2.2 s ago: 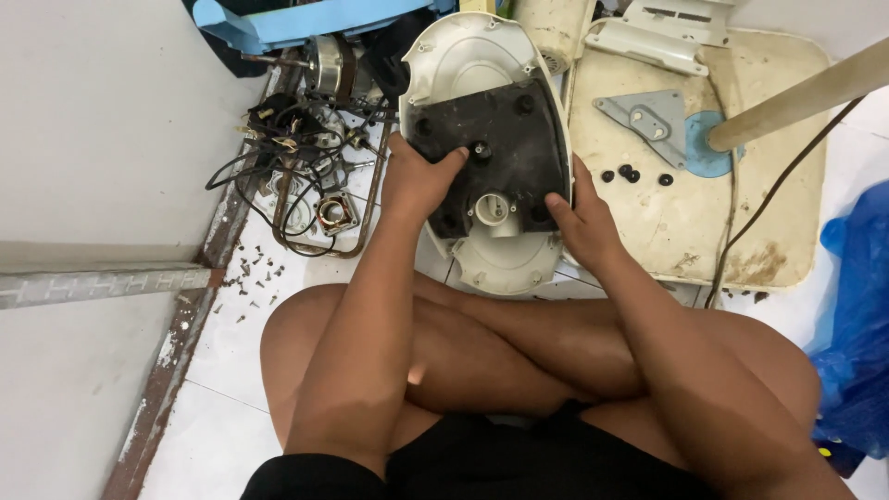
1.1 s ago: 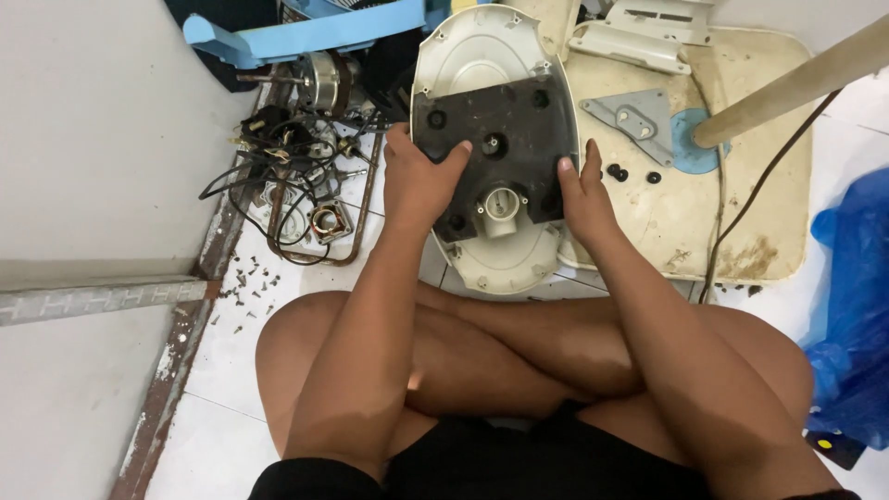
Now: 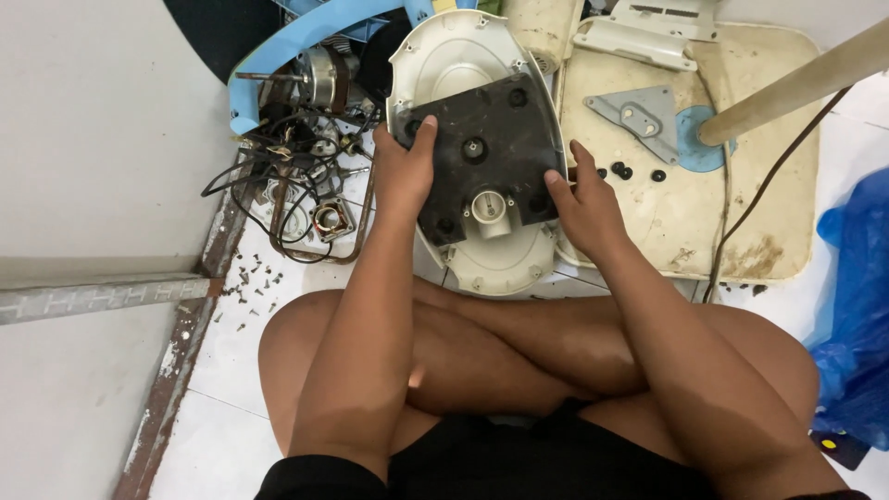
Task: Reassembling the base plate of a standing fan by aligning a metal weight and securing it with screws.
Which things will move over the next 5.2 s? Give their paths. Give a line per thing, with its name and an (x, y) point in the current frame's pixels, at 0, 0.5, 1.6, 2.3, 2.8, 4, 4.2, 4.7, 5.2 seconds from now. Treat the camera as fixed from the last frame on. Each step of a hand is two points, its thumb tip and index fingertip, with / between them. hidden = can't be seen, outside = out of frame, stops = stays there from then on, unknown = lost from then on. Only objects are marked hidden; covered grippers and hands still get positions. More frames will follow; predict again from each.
white oval plastic fan base: (475, 151) (481, 149) (471, 149) (471, 153) (461, 155) stops
black weight plate: (476, 157) (483, 155) (473, 156) (471, 160) (462, 162) stops
left hand: (427, 118)/(386, 127) (426, 109)/(394, 114) (430, 109)/(383, 103) (431, 111)/(400, 102) (421, 109)/(388, 105) (182, 199)/(169, 186) (215, 301)/(206, 300) (248, 336)/(232, 326) (238, 329)/(237, 327)
right hand: (550, 173)/(573, 147) (549, 173)/(566, 144) (554, 178)/(556, 158) (543, 198)/(549, 164) (538, 206)/(545, 167) (559, 178)/(563, 152) (559, 177)/(562, 153) stops

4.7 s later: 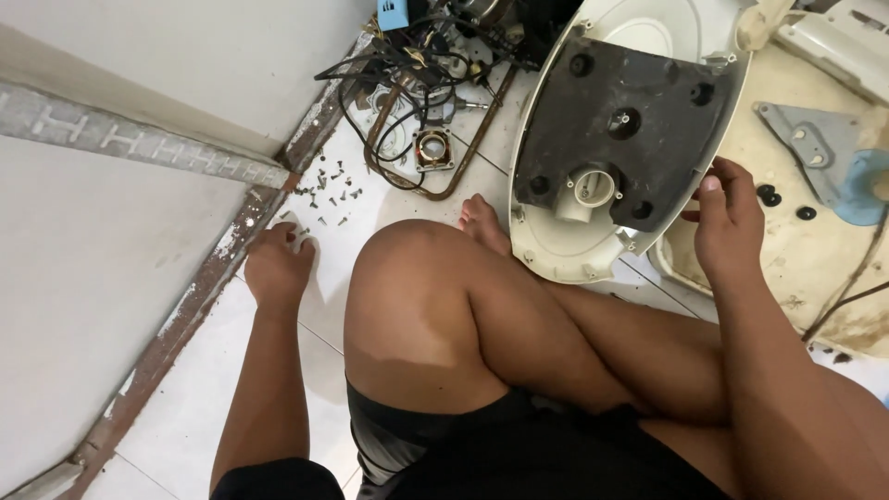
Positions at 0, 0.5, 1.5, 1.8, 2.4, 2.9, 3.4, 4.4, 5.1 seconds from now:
white oval plastic fan base: (625, 128) (625, 128) (625, 128) (624, 131) (632, 126) (620, 121) (612, 114) (622, 114) (647, 122)
black weight plate: (621, 133) (621, 133) (621, 133) (621, 133) (623, 136) (612, 132) (605, 126) (610, 130) (613, 137)
small metal screw: (303, 232) hidden hidden hidden hidden hidden hidden hidden (681, 52)
left hand: (305, 244)/(292, 230) (300, 234)/(298, 233) (555, 69)/(556, 57) (552, 40)/(552, 23) (576, 20)/(576, 10) (590, 14)/(590, 7) (589, 9)/(585, 4) (595, 16)/(590, 10) (660, 72)/(682, 20)
right hand: (713, 182)/(713, 163) (710, 177)/(709, 159) (707, 181)/(716, 155) (680, 191)/(705, 155) (633, 182)/(684, 107) (599, 140)/(623, 36) (595, 180)/(613, 69) (600, 166)/(604, 56) (731, 117)/(757, 72)

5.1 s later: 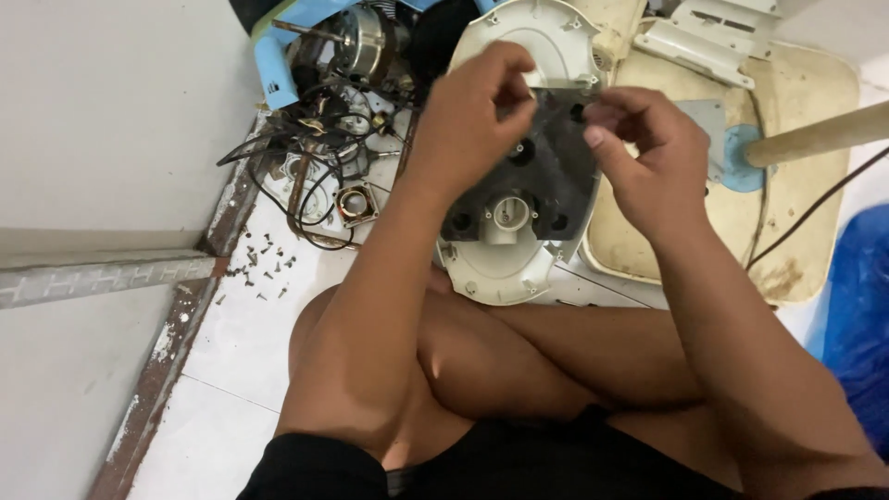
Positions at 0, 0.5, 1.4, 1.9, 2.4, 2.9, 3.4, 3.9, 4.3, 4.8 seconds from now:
white oval plastic fan base: (522, 153) (522, 153) (488, 149) stops
small metal screw: (535, 94) (556, 127) (451, 101) stops
left hand: (524, 112)/(527, 70) (539, 149)/(553, 90) (398, 28)/(393, 6) (403, 28)/(398, 8) (403, 26)/(396, 6) (338, 14)/outside (440, 98)/(430, 76) (427, 102)/(426, 82) stops
right hand: (592, 139)/(601, 100) (563, 139)/(565, 131) (459, 104)/(450, 84) (459, 104)/(447, 82) (456, 98)/(444, 79) (466, 101)/(445, 66) (469, 97)/(447, 59) (467, 99)/(439, 57) stops

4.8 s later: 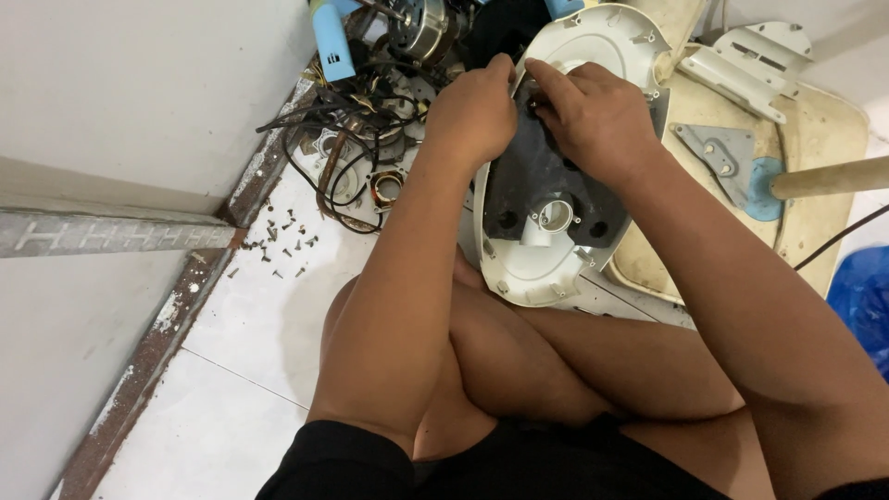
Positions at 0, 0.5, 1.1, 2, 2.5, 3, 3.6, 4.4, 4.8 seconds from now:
white oval plastic fan base: (567, 157) (568, 157) (575, 162) (575, 175) (577, 170) (575, 174) (579, 173) (577, 176) (599, 183)
black-handled screwdriver: hidden hidden hidden (648, 321) (648, 321) (642, 303) (620, 299) (635, 308) (759, 332)
left hand: (498, 102)/(502, 83) (502, 100)/(503, 82) (506, 107)/(505, 89) (499, 115)/(498, 98) (503, 114)/(499, 93) (501, 117)/(500, 100) (508, 114)/(522, 83) (512, 138)/(522, 121) (594, 123)/(599, 111)
right hand: (545, 104)/(533, 60) (555, 112)/(545, 66) (663, 150)/(670, 128) (621, 322)/(631, 333) (578, 326)/(596, 335) (615, 310)/(607, 282) (588, 312)/(586, 303) (593, 310)/(579, 293) (675, 318)/(666, 298)

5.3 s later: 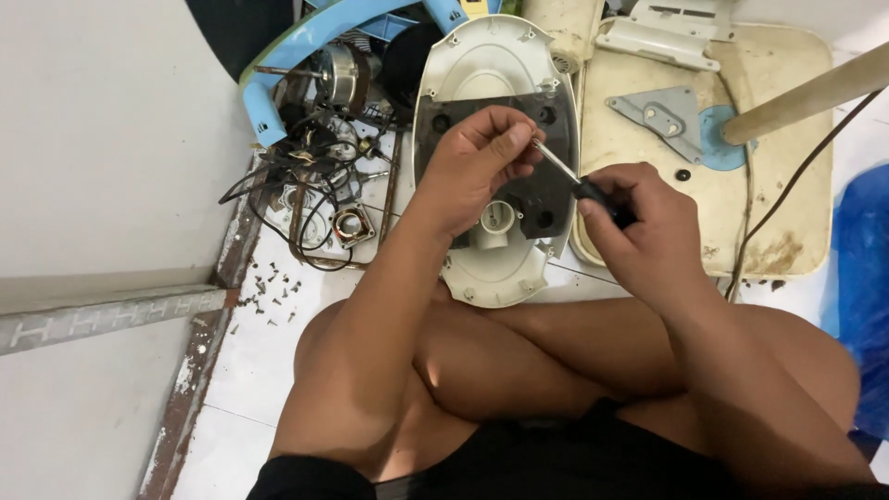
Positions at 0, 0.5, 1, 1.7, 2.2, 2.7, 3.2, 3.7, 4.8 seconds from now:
black-handled screwdriver: (585, 187) (612, 179) (601, 177) (481, 155) (455, 87) (429, 118) (419, 116) (421, 100) (553, 114)
small metal screw: (533, 139) (537, 139) (532, 130) (455, 118) (449, 117) (444, 115) stops
left hand: (523, 127)/(531, 123) (523, 131)/(528, 131) (532, 130)/(536, 129) (445, 117)/(437, 112) (414, 85)/(448, 104) (413, 83)/(433, 113) (410, 120)/(407, 109) (409, 121)/(405, 114) (410, 123)/(395, 109)
right hand: (589, 202)/(599, 181) (585, 199)/(598, 179) (585, 203)/(599, 183) (506, 162)/(506, 150) (444, 102)/(462, 73) (460, 130)/(461, 114) (454, 128)/(453, 103) (450, 115)/(456, 87) (639, 119)/(632, 104)

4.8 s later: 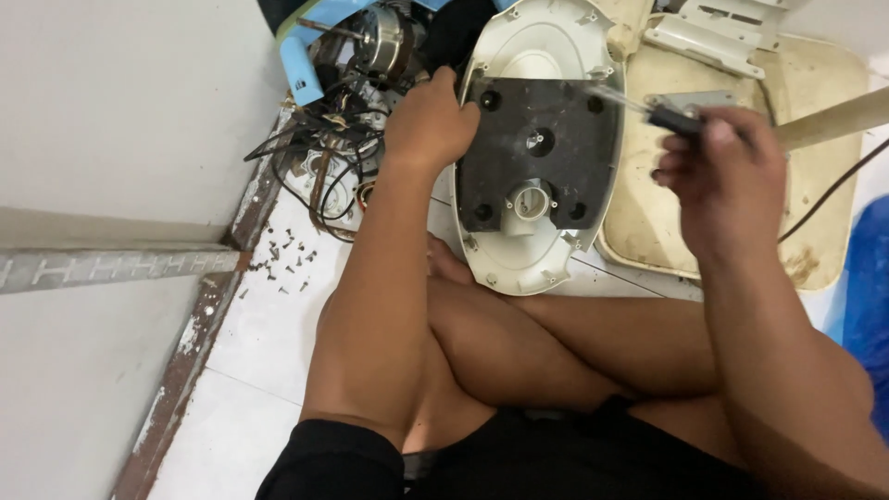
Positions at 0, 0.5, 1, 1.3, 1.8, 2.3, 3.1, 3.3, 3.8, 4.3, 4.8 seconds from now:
black-handled screwdriver: (664, 118) (655, 170) (541, 138) (533, 136) (523, 133) (531, 134) (512, 103) (506, 109) (498, 95) stops
left hand: (462, 111)/(447, 95) (469, 102)/(448, 77) (455, 84)/(446, 73) (450, 80)/(444, 65) (451, 105)/(452, 75) (454, 108)/(456, 78) (503, 137)/(510, 93) (514, 131)/(513, 108) (504, 114)/(510, 98) (513, 110)/(520, 78) (516, 120)/(530, 81)
right hand: (713, 133)/(704, 116) (664, 206)/(679, 181) (551, 162)/(559, 135) (530, 149)/(539, 125) (522, 150)/(524, 124) (533, 151)/(542, 126) (504, 114)/(551, 108) (546, 125)/(540, 113) (636, 217)/(634, 213) (603, 216)/(612, 198) (602, 217)/(614, 195)

